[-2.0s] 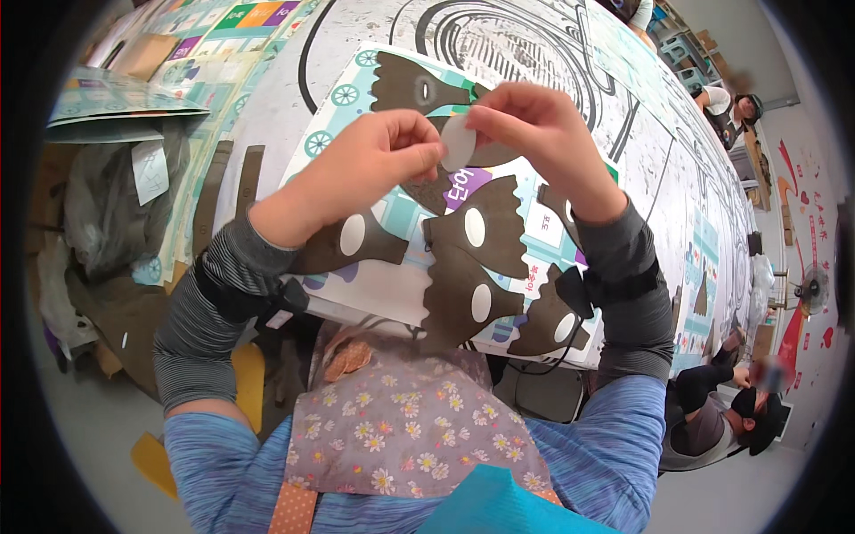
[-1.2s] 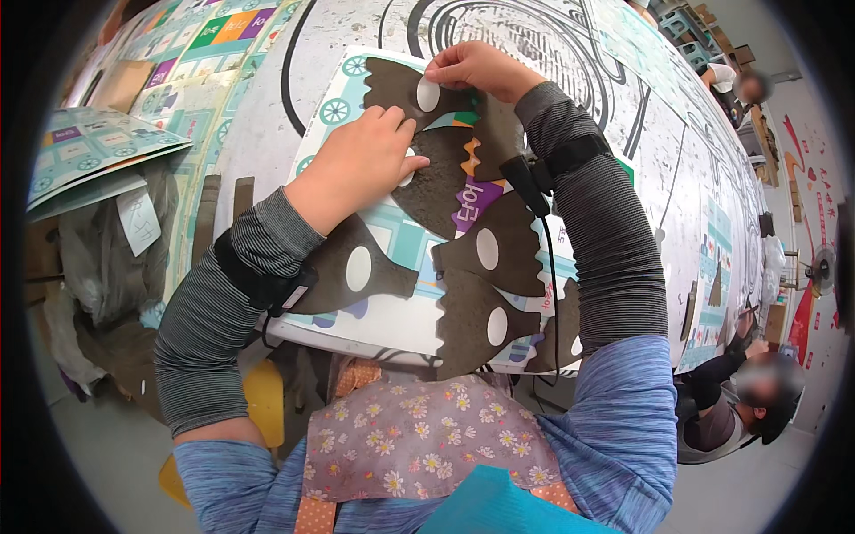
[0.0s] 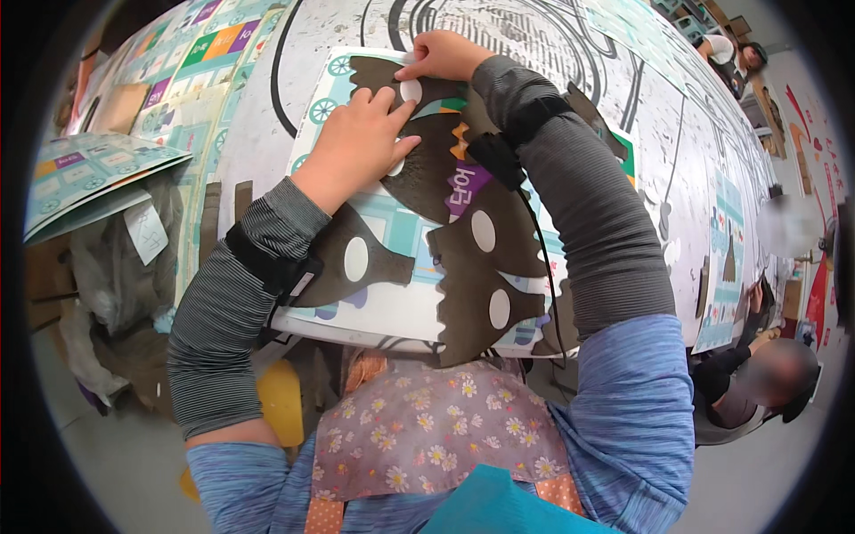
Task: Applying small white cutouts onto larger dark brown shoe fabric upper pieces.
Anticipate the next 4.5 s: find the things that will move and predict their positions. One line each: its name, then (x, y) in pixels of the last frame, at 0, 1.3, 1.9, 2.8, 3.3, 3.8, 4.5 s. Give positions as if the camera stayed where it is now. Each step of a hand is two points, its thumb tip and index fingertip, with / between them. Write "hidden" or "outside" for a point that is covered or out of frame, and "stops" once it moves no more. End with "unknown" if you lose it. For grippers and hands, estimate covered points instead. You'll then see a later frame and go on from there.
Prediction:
white oval cutout: hidden (674, 142) (516, 87) (498, 109) (502, 110) (507, 114) hidden
left hand: (410, 139)/(408, 101) (394, 95)/(397, 85) (495, 152)/(496, 134) (489, 141)/(509, 128) (491, 144)/(504, 129) (495, 142)/(507, 111) (546, 149)/(551, 126)
right hand: (396, 79)/(423, 64) (671, 145)/(672, 146) (524, 76)/(514, 64) (495, 93)/(492, 89) (498, 110)/(511, 88) (523, 73)/(526, 71) (659, 190)/(665, 194)

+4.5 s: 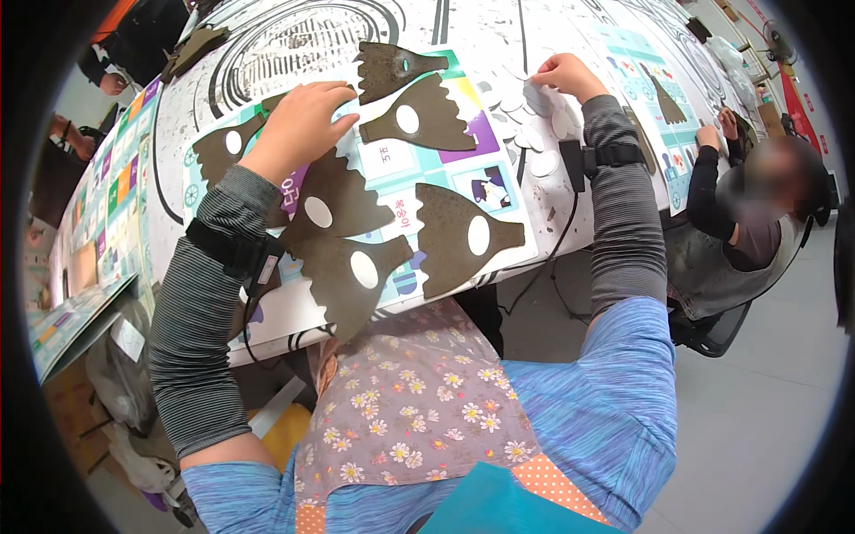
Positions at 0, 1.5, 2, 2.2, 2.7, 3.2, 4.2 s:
white oval cutout: (532, 80) (411, 65) (409, 66) (410, 68) (407, 67) (406, 67) (424, 61)
left hand: (351, 115)/(349, 94) (396, 95)/(405, 80) (398, 93)/(408, 76) (399, 94)/(408, 77) (396, 94)/(407, 76) (395, 98)/(404, 78) (206, 310)/(214, 307)
right hand: (529, 78)/(540, 79) (404, 52)/(407, 52) (403, 51)/(410, 48) (408, 54)/(420, 45) (395, 55)/(417, 45) (396, 51)/(417, 47) (549, 183)/(539, 177)

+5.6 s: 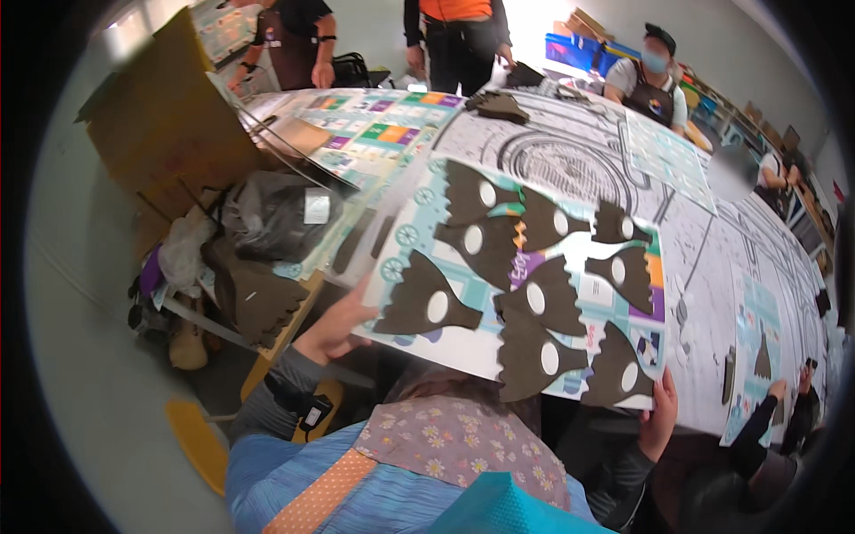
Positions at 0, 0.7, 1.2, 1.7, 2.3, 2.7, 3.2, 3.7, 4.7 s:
white oval cutout: (488, 195) (403, 81) hidden hidden hidden hidden hidden hidden hidden
white oval cutout: (561, 222) (507, 98) hidden hidden hidden hidden hidden hidden hidden
white oval cutout: (628, 227) (586, 103) hidden hidden hidden hidden hidden hidden hidden
printed sheet with brown shoe uppers: (530, 280) (501, 169) (264, 38) (186, 15) (143, 8) (155, 17) (135, 53) hidden hidden
left hand: (376, 314)/(378, 269) (295, 261)/(295, 209) (195, 120)/(206, 88) outside (110, 35)/(109, 34) (111, 46)/(106, 50) (107, 68)/(118, 63) (195, 262)/(227, 226) (442, 297)/(448, 290)
right hand: (656, 381)/(655, 361) (726, 271)/(687, 249) (555, 321)/(543, 322) (549, 330)/(542, 326) (566, 332)/(559, 327) (570, 331)/(566, 329) (572, 332)/(568, 333) (546, 333)/(546, 331) (654, 289)/(656, 296)

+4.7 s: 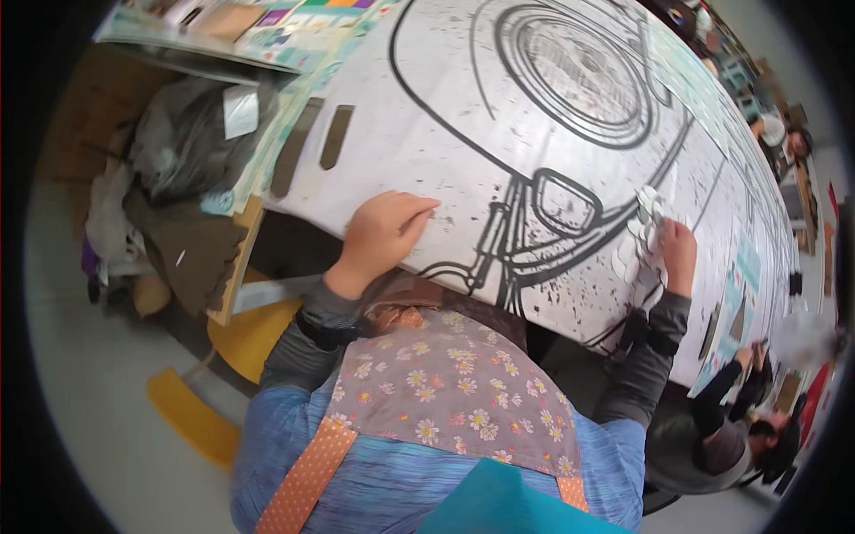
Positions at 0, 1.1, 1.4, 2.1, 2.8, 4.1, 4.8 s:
left hand: (418, 211)/(426, 201) (326, 141)/(329, 127) (335, 138)/(344, 122) (330, 139)/(334, 121) (339, 139)/(344, 123) stops
right hand: (664, 216)/(663, 221) (655, 236)/(646, 239) stops

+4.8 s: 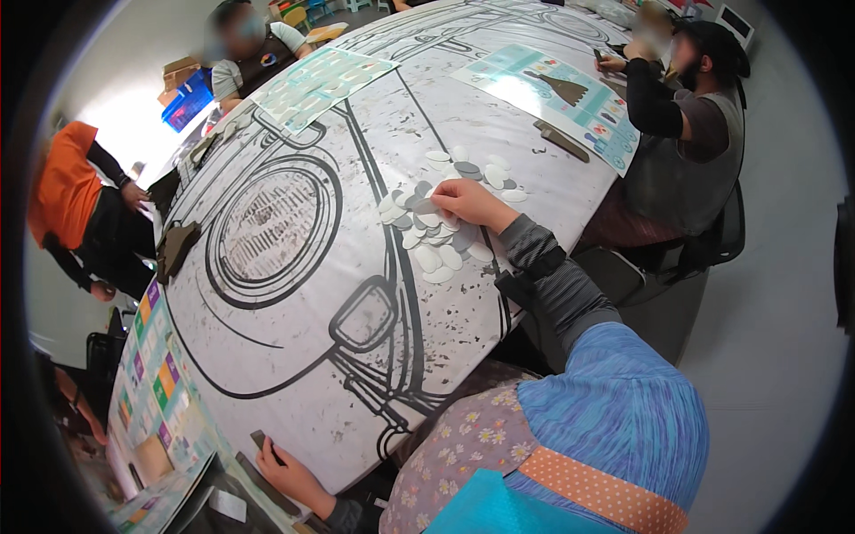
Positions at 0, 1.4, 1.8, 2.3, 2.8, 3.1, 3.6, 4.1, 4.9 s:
grey-backed oval cutout: (423, 204) (440, 195) (439, 193) (430, 203) (431, 207) (429, 205) (445, 194) stops
right hand: (432, 198)/(436, 208) (445, 188)/(450, 197) (446, 187)/(449, 196) (436, 195)/(439, 201) (439, 199)/(441, 208) (438, 198)/(441, 206) (446, 188)/(449, 195) stops

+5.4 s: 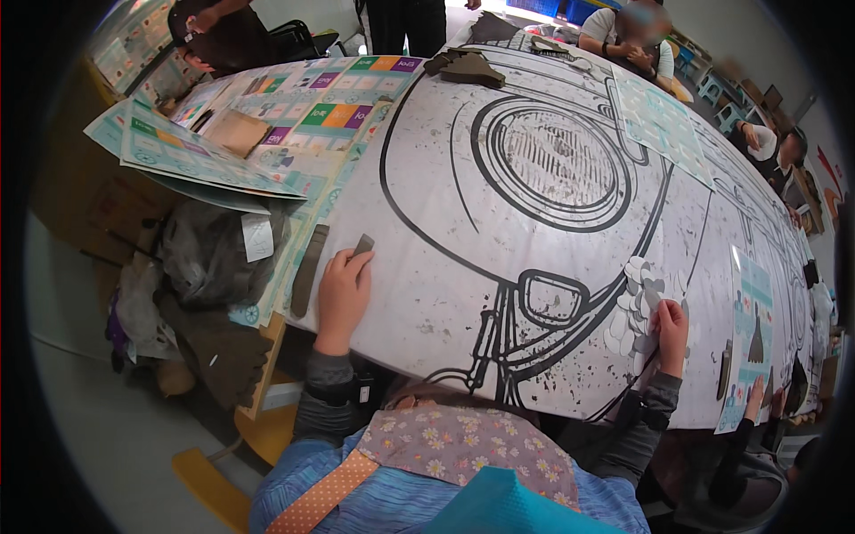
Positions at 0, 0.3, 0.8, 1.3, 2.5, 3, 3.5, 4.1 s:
left hand: (365, 267)/(368, 255) (365, 266)/(367, 255) (361, 267)/(363, 254) (356, 261)/(357, 240) (612, 422)/(637, 390) (596, 365)/(611, 361) (568, 334)/(586, 311) (600, 388)/(621, 379)
right hand: (661, 300)/(654, 304) (661, 300)/(654, 304) (658, 301)/(652, 303) (660, 299)/(656, 299) (697, 205)/(696, 201) (626, 236)/(621, 226) (578, 310)/(594, 281) (595, 402)/(649, 387)

